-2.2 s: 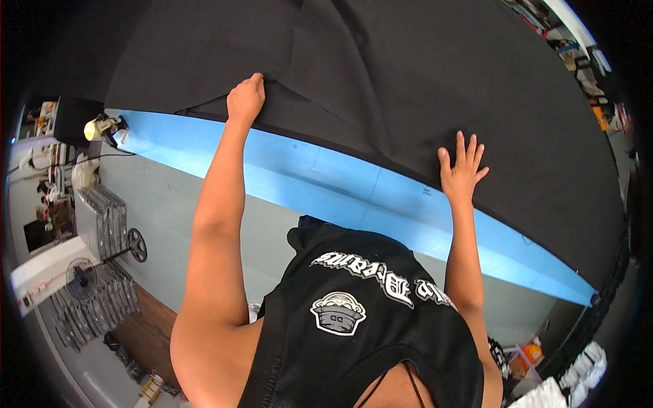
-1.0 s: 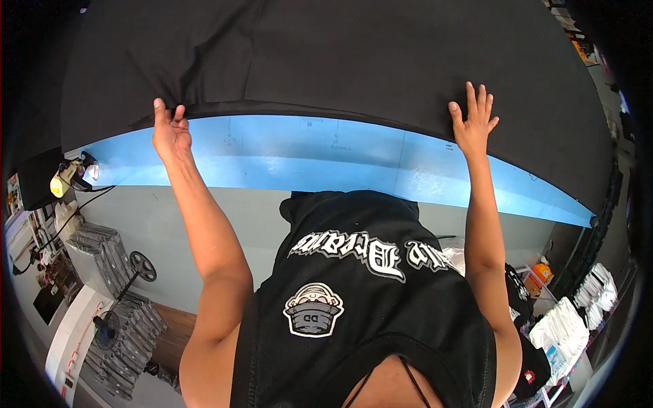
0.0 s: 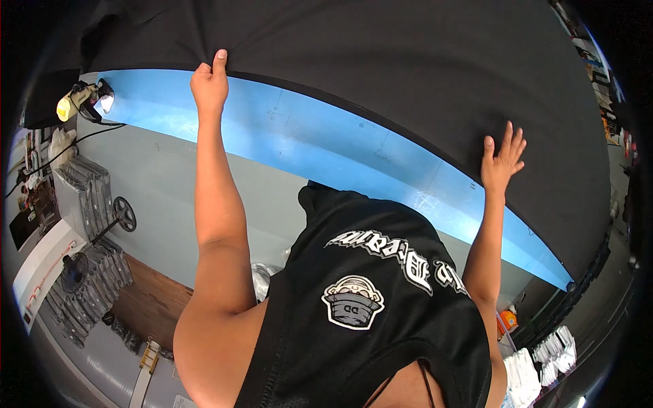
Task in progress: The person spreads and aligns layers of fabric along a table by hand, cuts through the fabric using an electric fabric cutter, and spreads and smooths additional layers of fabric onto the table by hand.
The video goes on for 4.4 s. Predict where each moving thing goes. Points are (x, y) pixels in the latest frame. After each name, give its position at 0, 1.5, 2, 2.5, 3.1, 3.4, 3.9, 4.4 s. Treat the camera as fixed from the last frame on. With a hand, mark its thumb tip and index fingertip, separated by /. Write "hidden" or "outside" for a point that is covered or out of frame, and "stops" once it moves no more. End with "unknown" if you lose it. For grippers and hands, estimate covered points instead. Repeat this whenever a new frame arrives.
black fabric sheet: (367, 56) (405, 67) (428, 91) (344, 32) (258, 5) (229, 7) (215, 20) (226, 28)
left hand: (225, 50)/(214, 81) (357, 105)/(385, 67) (371, 115)/(403, 82) (263, 41)/(245, 27) (167, 6)/outside (97, 66)/(98, 63) (122, 51)/(127, 60) (135, 52)/(133, 70)
right hand: (488, 136)/(510, 123) (409, 135)/(428, 96) (435, 143)/(459, 110) (442, 136)/(468, 111) unknown

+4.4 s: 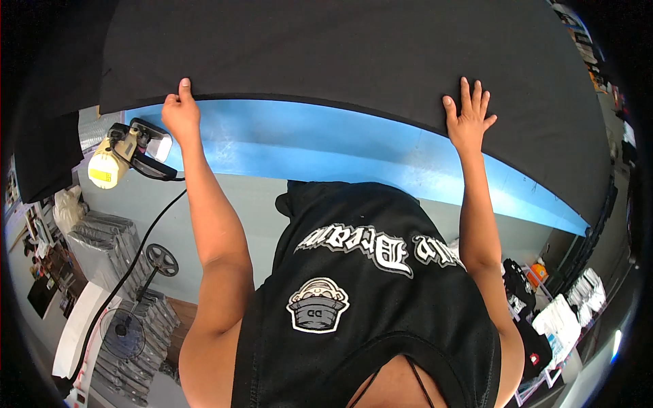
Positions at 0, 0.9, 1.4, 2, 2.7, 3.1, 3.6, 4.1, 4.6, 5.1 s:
black fabric sheet: (332, 53) (401, 83) (364, 80) (372, 59) (372, 59) (228, 40) (161, 52) (199, 44) (187, 46) (188, 31)
left hand: (188, 78)/(186, 104) (368, 113)/(393, 67) (361, 94)/(373, 48) (334, 82)/(354, 52) (73, 61)/(71, 82) (112, 73)/(127, 74) (64, 125)/(68, 118) (102, 101)/(109, 97) (105, 105)/(109, 116) (103, 75)/(98, 67)
right hand: (442, 99)/(462, 79) (420, 118)/(438, 70) (381, 111)/(384, 68) (396, 87)/(407, 52) (336, 70)/(355, 44) (263, 68)/(282, 33) unknown

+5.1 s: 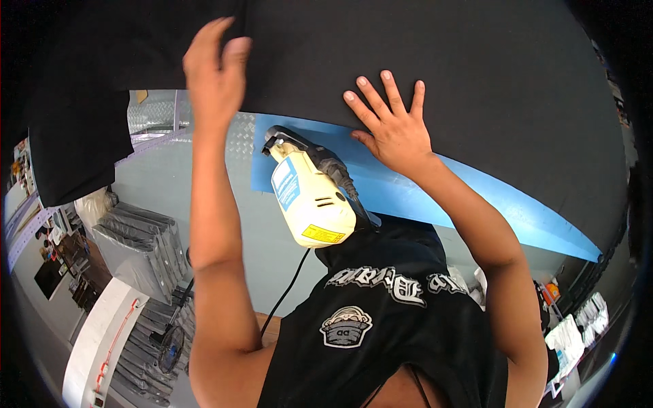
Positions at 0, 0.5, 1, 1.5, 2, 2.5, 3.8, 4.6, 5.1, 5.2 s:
black fabric sheet: (408, 56) (411, 82) (439, 85) (467, 69) (467, 69) (467, 69) (467, 69) (385, 19) (370, 26) (369, 19)
yellow electric fabric cutter: (309, 194) (309, 194) (309, 194) (309, 194) (309, 194) (309, 194) (313, 173) (234, 233) (230, 200) (231, 185)
left hand: (251, 50)/(237, 34) (313, 105)/(314, 57) (329, 123)/(337, 75) (410, 155)/(444, 139) (421, 121)/(455, 106) (395, 240)/(398, 226) (253, 111)/(239, 91) (203, 92)/(202, 87) stops
right hand: (352, 137)/(343, 98) (464, 135)/(494, 118) (507, 165)/(528, 161) (530, 170)/(545, 171) (512, 174)/(531, 167) (395, 251)/(394, 245) (315, 199)/(323, 187) (236, 246)/(240, 242) (235, 213)/(239, 212) (235, 202)/(239, 200)

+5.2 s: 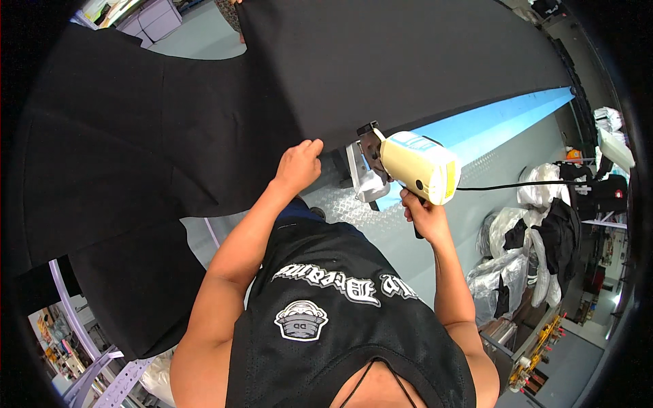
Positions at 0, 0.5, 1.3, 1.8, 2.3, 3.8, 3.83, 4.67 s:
black fabric sheet: (388, 69) (374, 23) outside outside outside (425, 76) (425, 76) (415, 18)
yellow electric fabric cutter: (410, 166) (374, 82) outside outside (452, 28) (428, 183) stops
black fabric sheet: hidden hidden (195, 112) (175, 122) (146, 207) stops
left hand: (315, 157)/(317, 152) (311, 179)/(310, 175) (304, 197)/(309, 195) (296, 187)/(294, 184) (319, 134)/(314, 116) (342, 158)/(335, 172) (341, 157)/(334, 171) (353, 68)/(342, 56)
right hand: (405, 193)/(403, 195) (372, 112)/(373, 118) outside outside (455, 86)/(449, 77) (443, 205)/(440, 188) (443, 203)/(439, 185) (452, 212)/(451, 194)

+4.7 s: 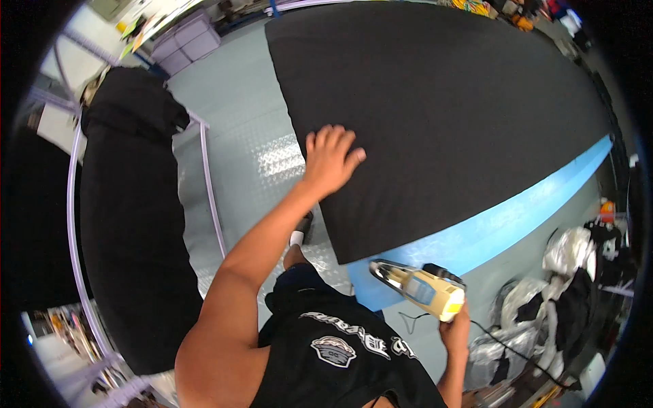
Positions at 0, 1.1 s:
right hand: (448, 315)/(452, 298) (369, 210)/(402, 206)

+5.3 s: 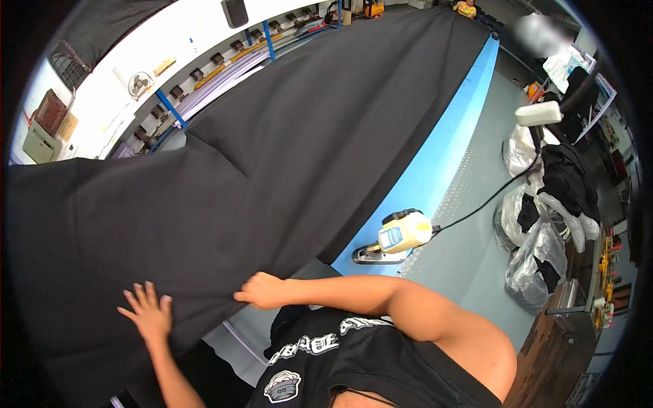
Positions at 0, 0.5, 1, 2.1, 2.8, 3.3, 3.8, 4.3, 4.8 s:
black fabric sheet: (276, 173) (276, 172) (292, 153) (294, 100) (278, 105) (298, 132) (319, 136) stops
left hand: (167, 298)/(148, 284) (206, 215)/(202, 222) (203, 151)/(202, 153) (169, 66)/(179, 68) (151, 93)/(158, 96) (176, 139)/(178, 145) (206, 166)/(205, 169) (262, 304)/(256, 289) (308, 301)/(306, 291)
right hand: (252, 299)/(248, 295) (296, 250)/(304, 244) (373, 262)/(393, 259) (435, 195)/(419, 179) (399, 281)/(391, 282) (362, 296)/(355, 297) (341, 307)/(336, 310) (417, 339)/(413, 341) (618, 293)/(603, 274)

